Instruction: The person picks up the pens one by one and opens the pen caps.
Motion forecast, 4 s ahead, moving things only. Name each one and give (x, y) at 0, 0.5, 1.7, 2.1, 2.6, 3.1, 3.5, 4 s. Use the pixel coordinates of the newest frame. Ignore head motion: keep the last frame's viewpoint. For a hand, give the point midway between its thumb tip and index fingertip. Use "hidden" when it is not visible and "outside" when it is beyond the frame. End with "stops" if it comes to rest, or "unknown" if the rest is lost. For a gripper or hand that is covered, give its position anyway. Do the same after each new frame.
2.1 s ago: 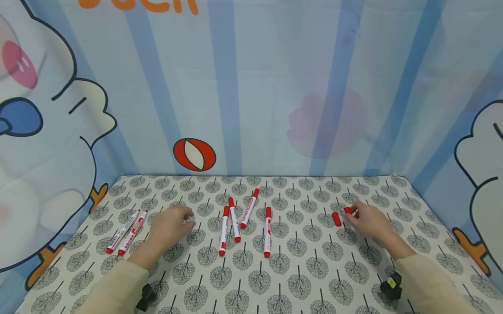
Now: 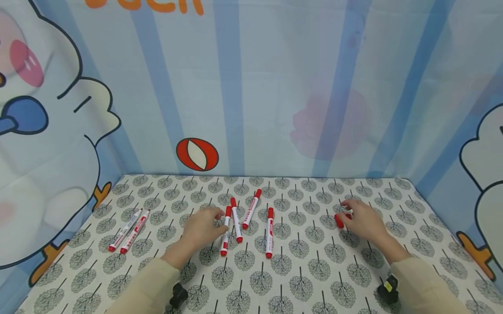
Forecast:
white marker with red end: (226, 233) (226, 233) (223, 231) (219, 229) (217, 223) (221, 216) (234, 213) (253, 217)
red marker cap: (229, 212) (228, 211) (228, 211) (228, 211) (226, 210) (235, 206) (251, 206) (273, 214)
left hand: (227, 217) (229, 218) (226, 229) (221, 229) (215, 226) (220, 216) (231, 211) (249, 214)
right hand: (332, 205) (323, 204) (305, 209) (302, 211) (302, 212) (298, 213) (291, 213) (284, 211)

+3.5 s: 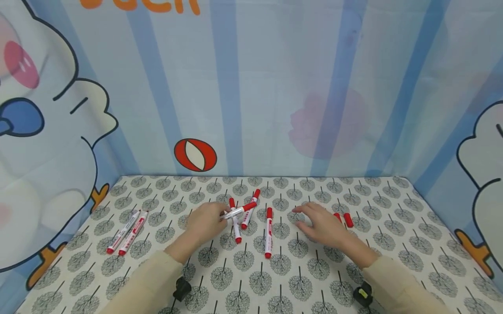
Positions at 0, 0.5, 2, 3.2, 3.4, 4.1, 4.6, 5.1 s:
white marker with red end: (233, 213) (252, 217) (260, 217) (255, 217) (253, 217) (245, 218) (236, 219) (228, 221)
red marker cap: (250, 206) (272, 214) (284, 216) (301, 215) (300, 214) (301, 217) (304, 216) (307, 215)
left hand: (230, 211) (248, 214) (256, 214) (246, 213) (244, 214) (238, 215) (230, 216) (223, 220)
right hand: (290, 212) (283, 211) (278, 213) (290, 212) (291, 212) (295, 213) (297, 212) (300, 212)

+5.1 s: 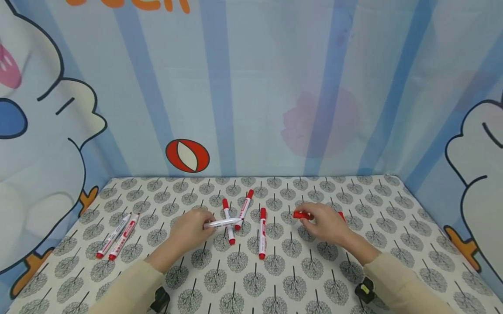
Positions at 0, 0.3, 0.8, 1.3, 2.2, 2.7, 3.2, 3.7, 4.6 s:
white marker with red end: (222, 222) (211, 221) (197, 220) (181, 220) (153, 224) (142, 227) (139, 229) stops
red marker cap: (301, 215) (302, 215) (304, 215) (309, 212) stops
left hand: (216, 221) (205, 221) (194, 222) (180, 223) (155, 230) (144, 234) (140, 240) (141, 238) (142, 236)
right hand: (294, 212) (295, 212) (297, 211) (301, 209) stops

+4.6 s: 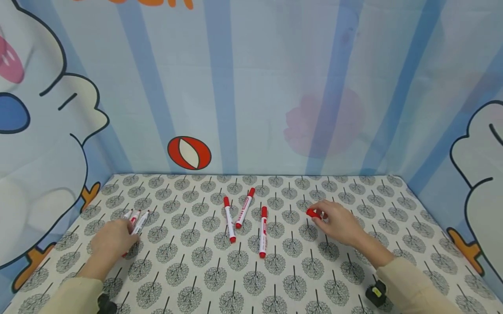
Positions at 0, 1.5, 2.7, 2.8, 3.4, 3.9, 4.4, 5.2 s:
red marker cap: (314, 213) (326, 204) (351, 207) (352, 207) (352, 215) (352, 217) (353, 218) hidden
left hand: (143, 233) (185, 204) (212, 208) (213, 208) (218, 210) (219, 210) (222, 210) (230, 210)
right hand: (305, 211) (319, 203) (342, 206) (342, 208) (345, 215) (346, 214) (347, 207) (327, 194)

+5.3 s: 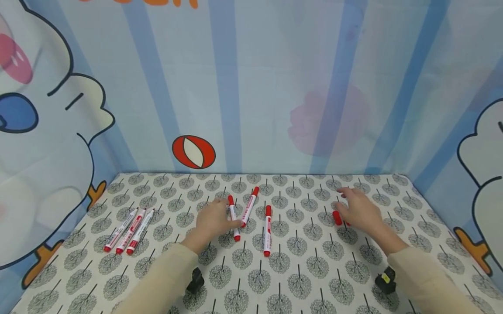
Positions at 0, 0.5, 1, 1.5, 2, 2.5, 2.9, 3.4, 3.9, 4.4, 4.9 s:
white marker with red end: (234, 219) (230, 217) (227, 214) (225, 211) (225, 203) (227, 202) (230, 203) (241, 207) (251, 210) (263, 214) (265, 215)
red marker cap: (230, 200) (231, 199) (235, 200) (236, 198) (239, 192) (244, 194) (249, 196) (260, 202) (272, 207) (284, 212) (286, 213)
left hand: (236, 211) (232, 215) (226, 218) (222, 214) (221, 206) (222, 203) (224, 203) (234, 205) (243, 208) (254, 211) (257, 211)
right hand: (329, 193) (321, 194) (312, 199) (311, 202) (310, 201) (308, 201) (301, 203) (294, 204) (288, 204) (281, 205) (278, 208)

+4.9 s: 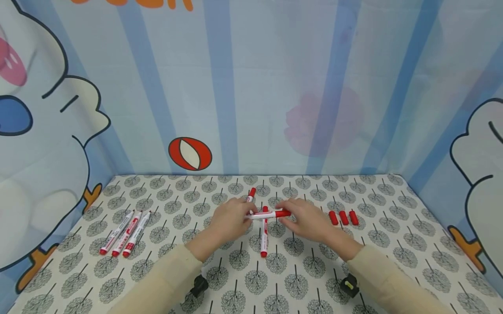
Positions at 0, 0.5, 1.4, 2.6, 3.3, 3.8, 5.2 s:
white marker with red end: (262, 215) (261, 216) (261, 217) (235, 209) (225, 207) (209, 204) (160, 213)
red marker cap: (283, 214) (284, 214) (285, 214) (318, 206) (319, 209) (322, 209) (324, 211)
left hand: (253, 212) (254, 213) (254, 214) (230, 206) (219, 205) (202, 204) (162, 223)
right hand: (275, 209) (275, 212) (275, 213) (305, 205) (307, 206) (311, 206) (313, 207)

